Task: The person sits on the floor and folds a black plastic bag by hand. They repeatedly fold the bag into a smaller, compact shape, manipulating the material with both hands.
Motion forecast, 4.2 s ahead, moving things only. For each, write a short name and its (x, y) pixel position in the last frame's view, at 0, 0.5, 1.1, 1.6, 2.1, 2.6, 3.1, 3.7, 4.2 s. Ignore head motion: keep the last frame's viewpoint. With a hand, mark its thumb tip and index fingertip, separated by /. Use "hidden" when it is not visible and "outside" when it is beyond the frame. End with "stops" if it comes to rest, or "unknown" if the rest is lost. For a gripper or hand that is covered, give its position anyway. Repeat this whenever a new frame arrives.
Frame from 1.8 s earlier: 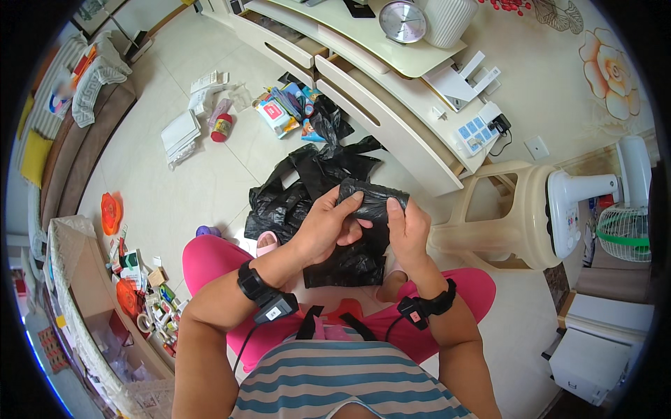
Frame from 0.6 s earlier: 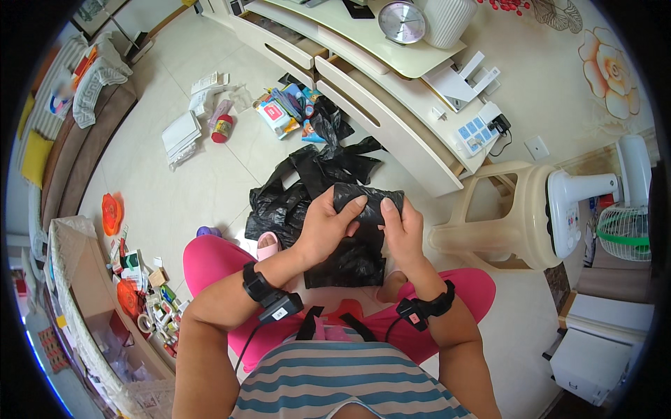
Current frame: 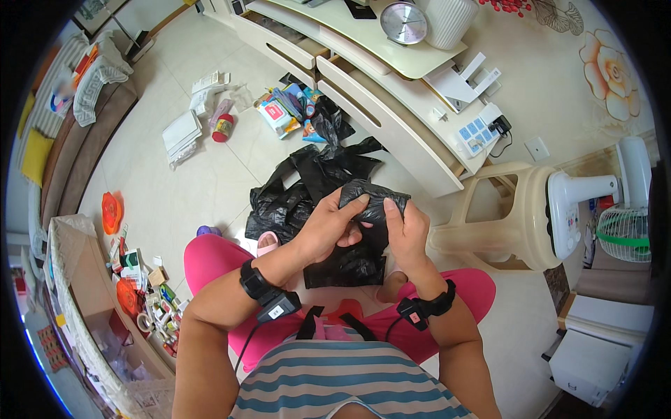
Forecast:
right hand: (387, 200)/(391, 209) (390, 194)/(379, 201) (389, 197)/(385, 201) (393, 194)/(385, 198) (387, 198)/(386, 204) (384, 197)/(378, 205) (385, 200)/(387, 203) (393, 194)/(387, 199) (393, 195)/(389, 197)

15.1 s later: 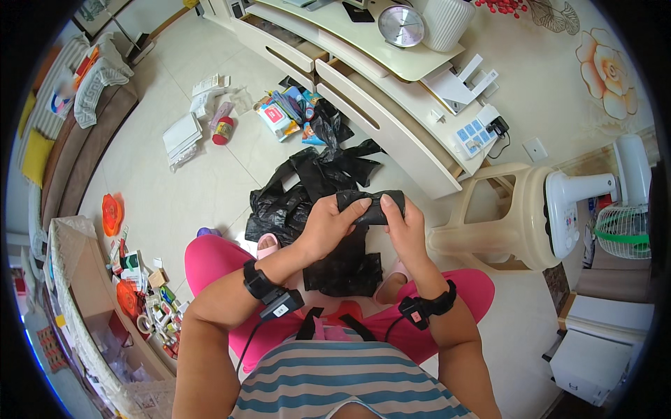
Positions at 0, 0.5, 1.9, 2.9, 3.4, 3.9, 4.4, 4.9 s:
left hand: (367, 202)/(364, 216) (368, 200)/(368, 213) (368, 199)/(371, 204) (365, 195)/(369, 202) (359, 192)/(362, 207) stops

